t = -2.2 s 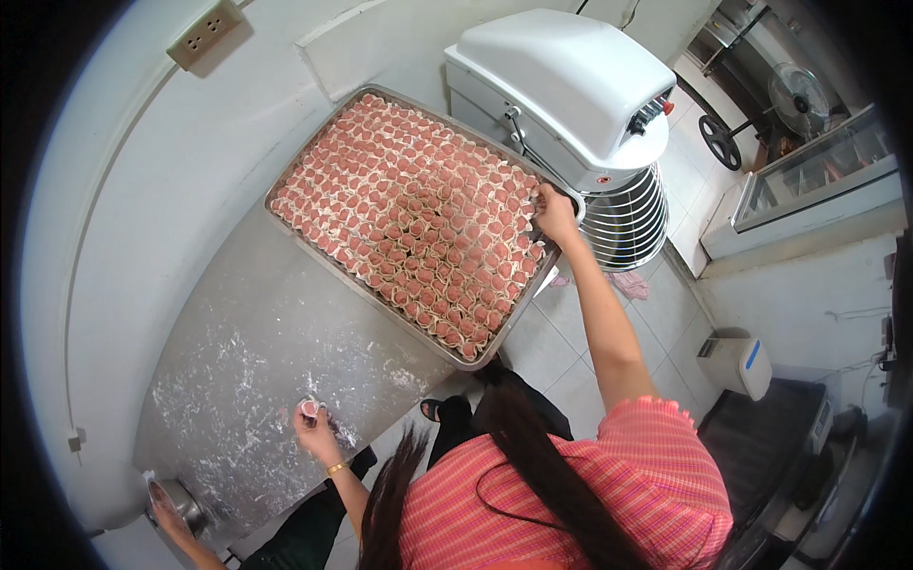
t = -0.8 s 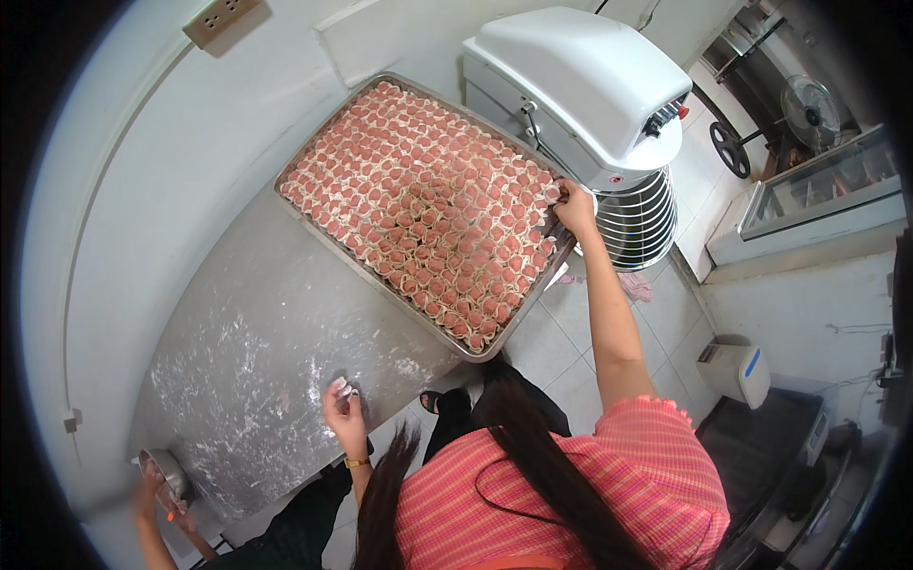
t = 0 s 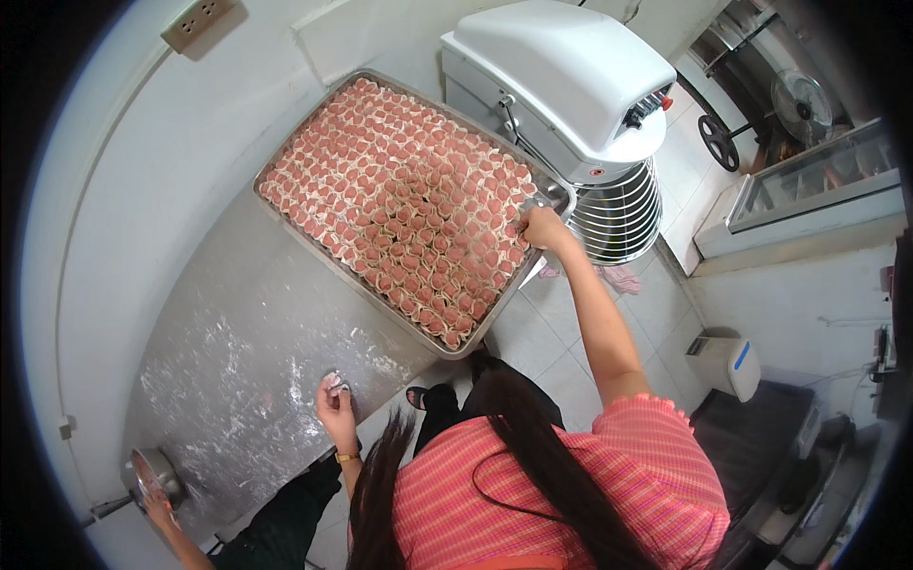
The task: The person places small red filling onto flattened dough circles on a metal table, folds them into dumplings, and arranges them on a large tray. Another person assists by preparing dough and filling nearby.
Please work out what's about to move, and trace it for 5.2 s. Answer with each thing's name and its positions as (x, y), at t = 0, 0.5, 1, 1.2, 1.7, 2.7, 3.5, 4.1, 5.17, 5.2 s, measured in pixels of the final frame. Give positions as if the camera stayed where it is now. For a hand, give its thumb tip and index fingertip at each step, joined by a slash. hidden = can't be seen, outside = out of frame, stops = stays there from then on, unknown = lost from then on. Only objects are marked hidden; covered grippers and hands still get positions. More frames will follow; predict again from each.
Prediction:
left hand: (344, 390)/(330, 376) (348, 394)/(336, 381) (352, 394)/(342, 380) (353, 394)/(342, 382) (354, 398)/(343, 386) (352, 469)/(336, 463) (381, 554)/(376, 556) (390, 555)/(389, 555) (382, 514)/(378, 506) (383, 513)/(378, 504)
right hand: (527, 233)/(525, 228) (528, 233)/(521, 230) (534, 195)/(534, 183) (536, 194)/(533, 181) (534, 223)/(520, 217) (453, 128)/(445, 106) (298, 481)/(291, 487) (309, 483)/(304, 483) (469, 539)/(463, 530) (470, 537)/(465, 528)

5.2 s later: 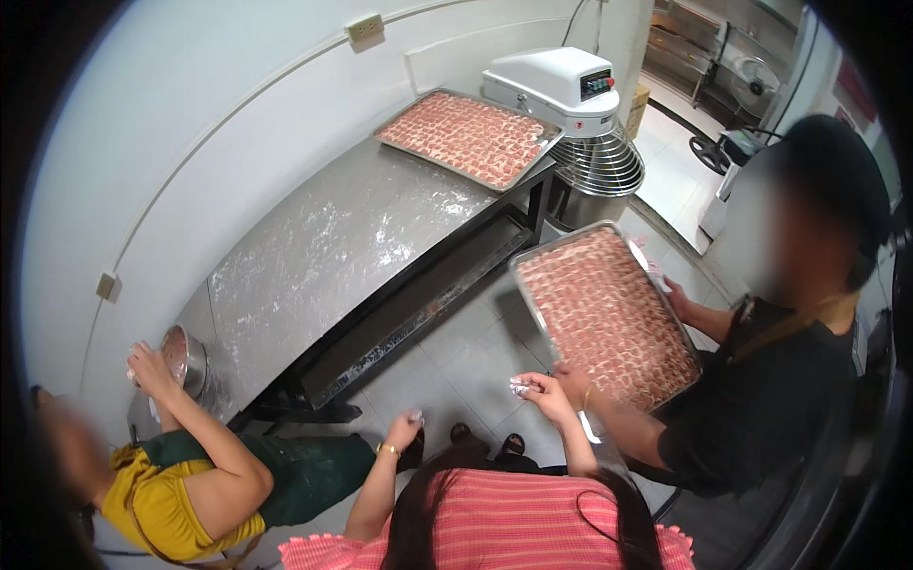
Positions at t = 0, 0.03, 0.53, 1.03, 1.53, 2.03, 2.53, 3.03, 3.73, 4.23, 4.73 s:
left hand: (420, 423)/(417, 416) (422, 416)/(418, 409) (412, 362)/(410, 353) (403, 368)/(399, 364) (472, 362)/(463, 360) (478, 350)/(471, 349) (484, 371)/(478, 371) (483, 355)/(476, 356) (491, 363)/(485, 364) (485, 343)/(477, 345) (483, 339)/(474, 344)
right hand: (520, 393)/(513, 379) (521, 390)/(515, 378) (548, 257)/(543, 249) (547, 147)/(543, 145) (533, 161)/(524, 164) (538, 145)/(535, 140) (537, 141)/(534, 137) (537, 142)/(533, 137) (536, 159)/(533, 161) (540, 144)/(537, 139) (531, 134)/(525, 126)

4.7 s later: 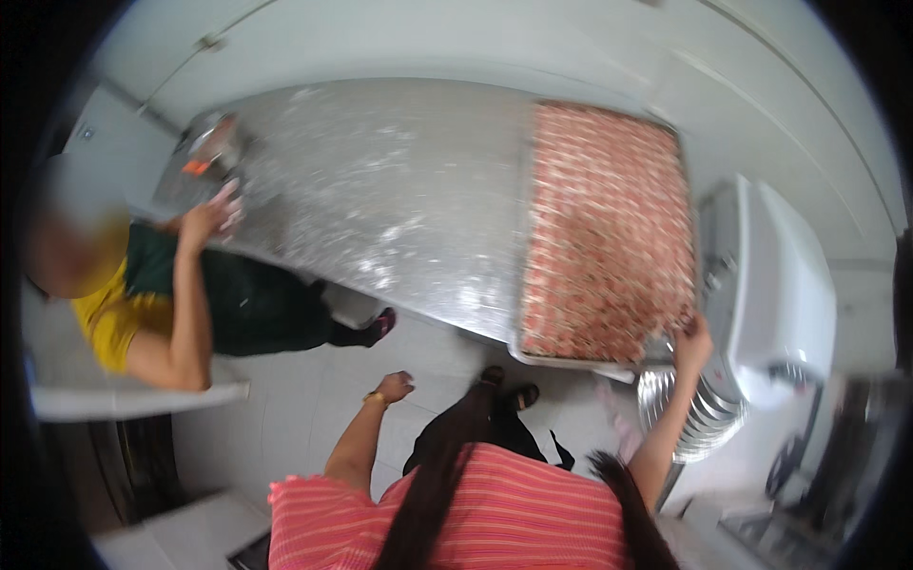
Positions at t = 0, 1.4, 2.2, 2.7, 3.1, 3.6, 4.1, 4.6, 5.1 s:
dumpling with red filling: hidden (329, 220) (370, 221) (683, 358) (674, 340) (676, 340) (686, 332) (686, 332) hidden
left hand: (412, 390)/(409, 381) (374, 292)/(374, 277) (350, 297)/(353, 283) (570, 279)/(590, 277) (673, 329)/(682, 335) (676, 332)/(674, 329) (630, 276)/(648, 276) (453, 244)/(466, 234) (445, 262)/(454, 253)
right hand: (674, 326)/(685, 309) (318, 172)/(293, 144) (381, 228)/(376, 214) (677, 362)/(689, 359) (673, 347)/(679, 349) (674, 347)/(683, 347) (673, 349)/(684, 345) (680, 347)/(685, 342) (649, 350)/(651, 351)

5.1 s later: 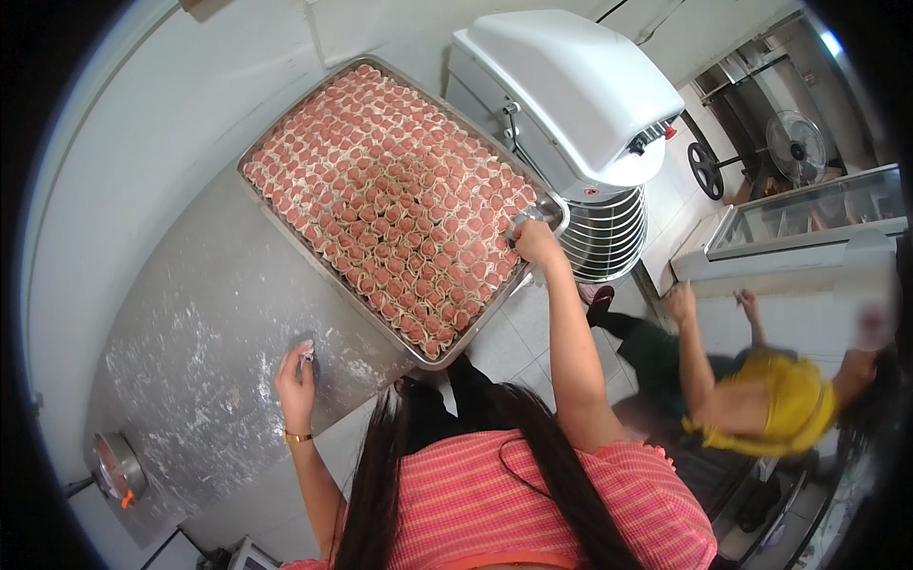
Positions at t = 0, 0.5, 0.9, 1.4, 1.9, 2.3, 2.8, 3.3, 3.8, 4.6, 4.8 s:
left hand: (303, 362)/(301, 347) (311, 372)/(311, 357) (313, 371)/(312, 356) (318, 373)/(318, 358) (334, 392)/(330, 377) (365, 425)/(354, 412) (447, 460)/(433, 451) (463, 464)/(452, 454) (465, 469)/(455, 460) (497, 475)/(488, 473) (498, 475)/(489, 473)
right hand: (515, 240)/(517, 237) (520, 244)/(513, 242) (525, 242)/(509, 238) (533, 235)/(513, 233) (536, 247)/(518, 245) (526, 244)/(505, 243) (514, 248)/(498, 250) (509, 250)/(486, 241) (515, 247)/(499, 242) stops

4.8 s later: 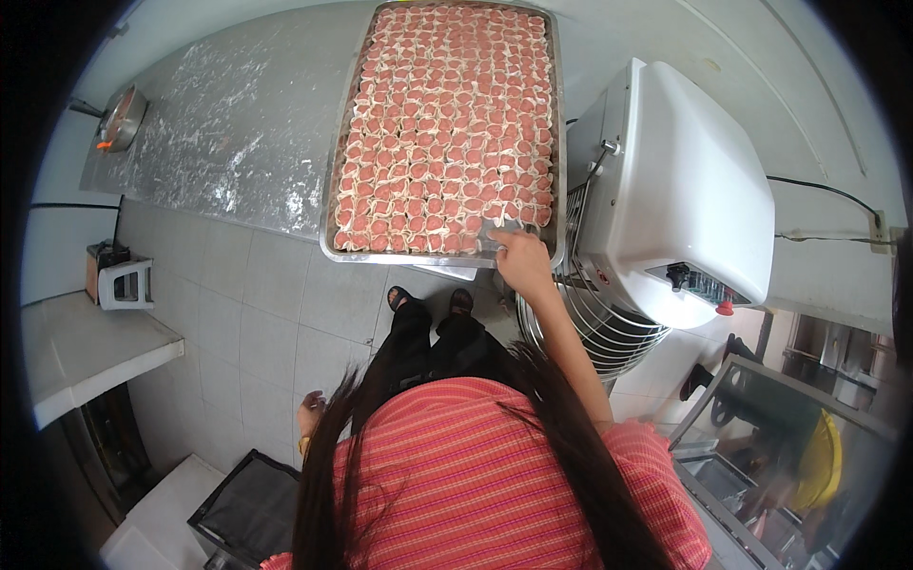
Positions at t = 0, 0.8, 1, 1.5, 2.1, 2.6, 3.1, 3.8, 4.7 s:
left hand: (321, 401)/(319, 393) (318, 396)/(316, 387) (318, 395)/(315, 386) (322, 390)/(321, 380) (306, 334)/(306, 324) (291, 324)/(292, 319) (280, 308)/(283, 302) (290, 336)/(292, 330) (290, 344)/(283, 336)
right hand: (502, 251)/(494, 234) (517, 250)/(511, 237) (525, 245)/(521, 238) (516, 253)/(514, 253) (498, 246)/(489, 233) (510, 243)/(511, 230) (524, 247)/(523, 236) (520, 243)/(514, 234) (370, 168)/(351, 162)

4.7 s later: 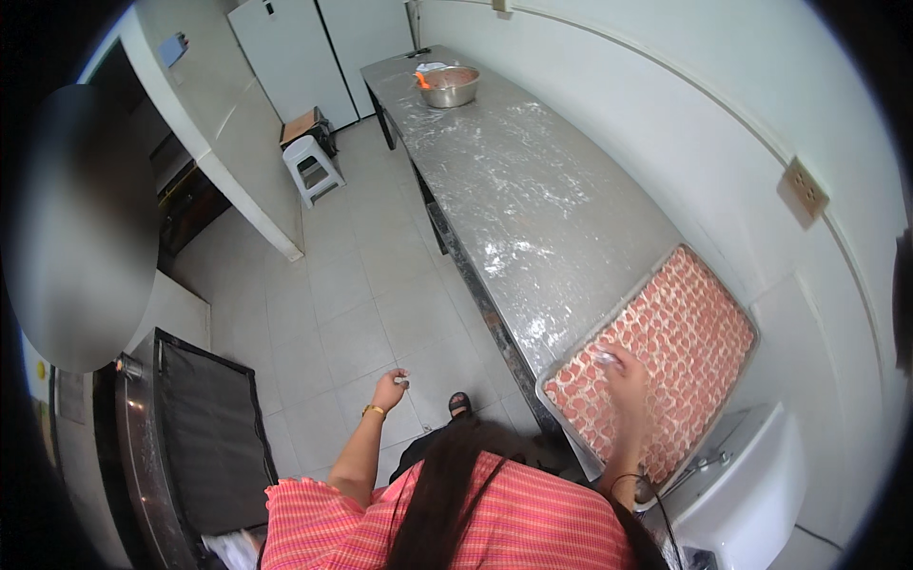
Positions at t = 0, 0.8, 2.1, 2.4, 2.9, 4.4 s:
left hand: (405, 384)/(405, 374) (406, 272)/(407, 264) (381, 184)/(387, 177) (354, 183)/(359, 177) (358, 179)/(362, 175) (359, 228)/(360, 231)
right hand: (607, 364)/(601, 348) (500, 244)/(498, 235) (468, 186)/(467, 181) (437, 179)/(436, 174) (463, 184)/(463, 180) (479, 178)/(484, 175)

